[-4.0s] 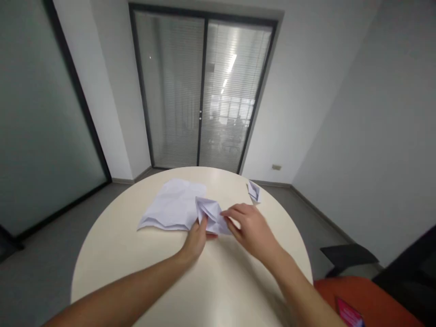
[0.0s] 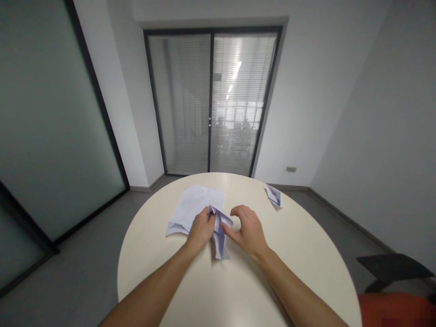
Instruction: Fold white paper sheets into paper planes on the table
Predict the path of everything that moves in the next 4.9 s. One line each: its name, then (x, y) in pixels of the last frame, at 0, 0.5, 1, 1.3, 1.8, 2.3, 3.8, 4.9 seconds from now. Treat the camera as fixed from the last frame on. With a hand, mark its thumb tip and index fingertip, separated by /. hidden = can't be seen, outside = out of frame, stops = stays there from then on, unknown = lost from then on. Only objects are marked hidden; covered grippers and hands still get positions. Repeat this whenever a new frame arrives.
white folded paper sheet: (220, 227) (222, 225) (223, 226) (224, 226) (224, 225) (227, 221) (229, 228) (235, 220)
left hand: (215, 212)/(218, 213) (212, 215)/(218, 213) (211, 209)/(216, 207) (211, 203)/(210, 213) (210, 201)/(211, 207) (210, 209)/(217, 206) (210, 213)/(216, 214) (197, 196)/(193, 196)
right hand: (224, 223)/(228, 218) (229, 221)/(227, 216) (231, 219)/(228, 218) (232, 221)/(229, 219) (235, 217)/(231, 216) (239, 212)/(236, 210) (234, 215)/(232, 220) (249, 204)/(248, 205)

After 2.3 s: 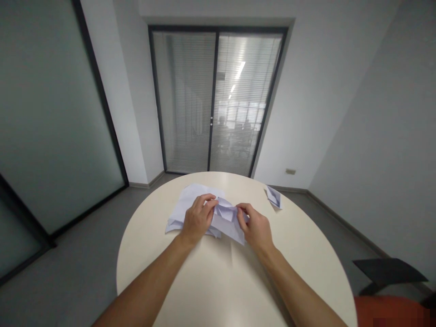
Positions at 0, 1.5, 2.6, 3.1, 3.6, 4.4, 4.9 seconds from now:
white folded paper sheet: (228, 220) (232, 227) (235, 220) (237, 214) (232, 214) (228, 220) (235, 221)
left hand: (211, 207)/(219, 204) (210, 211)/(217, 213) (199, 194)/(194, 193) (225, 213)/(226, 210) (223, 212)/(218, 200) (211, 198)/(215, 209) (225, 210)/(221, 198)
right hand: (240, 211)/(237, 209) (234, 214)/(232, 218) (250, 203)/(248, 204) (249, 206)/(249, 209) (244, 208)/(239, 207) (245, 210)/(235, 206) (257, 206)/(245, 200)

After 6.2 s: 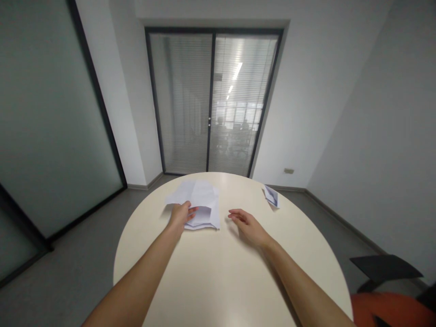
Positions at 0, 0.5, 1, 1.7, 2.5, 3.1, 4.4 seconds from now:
white folded paper sheet: (200, 191) (193, 195) (188, 193) stops
white folded paper sheet: (271, 196) (271, 196) (271, 196) (271, 196) (234, 196) (213, 205) (215, 209)
right hand: (232, 217)/(229, 213) (226, 230)/(221, 215) (214, 239)/(208, 229) (271, 213)/(271, 203) (254, 200)/(252, 196) (233, 210)/(233, 203) (240, 213)/(241, 212)

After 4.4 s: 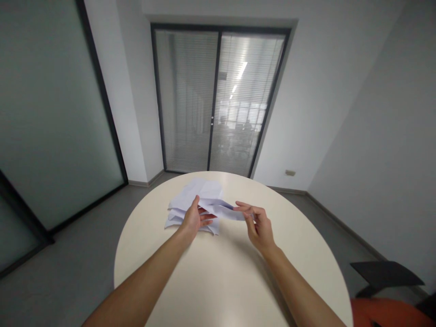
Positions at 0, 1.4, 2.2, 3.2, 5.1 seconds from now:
white folded paper sheet: (220, 209) (219, 205) (220, 217) (229, 224) (214, 205)
right hand: (245, 214)/(246, 213) (233, 218)/(225, 213) (228, 225)/(222, 225) (232, 210)/(232, 214) (232, 225)/(229, 208)

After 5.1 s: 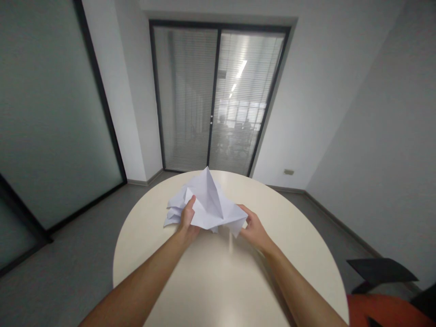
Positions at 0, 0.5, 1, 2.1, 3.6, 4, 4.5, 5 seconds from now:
white folded paper sheet: (213, 204) (213, 200) (201, 185) (209, 189) (200, 193) (200, 194) (199, 194) (199, 207)
stack of creased white paper sheets: (174, 216) (174, 216) (174, 216) (174, 216) (174, 216) (174, 216) (174, 216) (212, 212)
right hand: (230, 224)/(228, 208) (242, 211)/(233, 209) (231, 185)/(226, 181) (237, 170)/(224, 171) (215, 213)/(208, 207) (211, 217)/(206, 209) (215, 219)/(214, 201) (224, 218)/(214, 211)

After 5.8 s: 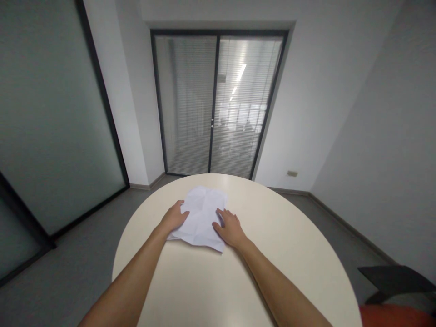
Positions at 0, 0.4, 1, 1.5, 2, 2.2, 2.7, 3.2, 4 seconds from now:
white folded paper sheet: (200, 218) (206, 242) (218, 229) (219, 211) (217, 208) (217, 208) (212, 211) (209, 207) (180, 196)
stack of creased white paper sheets: (200, 222) (206, 245) (218, 232) (220, 215) (218, 211) (217, 210) (213, 214) (211, 210) (181, 198)
left hand: (186, 212)/(183, 202) (192, 223)/(195, 210) (197, 207)/(189, 187) (197, 197)/(194, 195) (189, 194)/(188, 194) (189, 195)/(187, 197) (186, 199)/(185, 201) (185, 197)/(183, 196) (164, 198)/(147, 191)
right hand: (216, 223)/(217, 210) (227, 215)/(231, 204) (240, 208)/(238, 208) (242, 203)/(242, 196) (251, 196)/(248, 198) (249, 197)/(247, 198) (242, 209)/(244, 214) (244, 210)/(244, 211) (241, 218)/(238, 216)

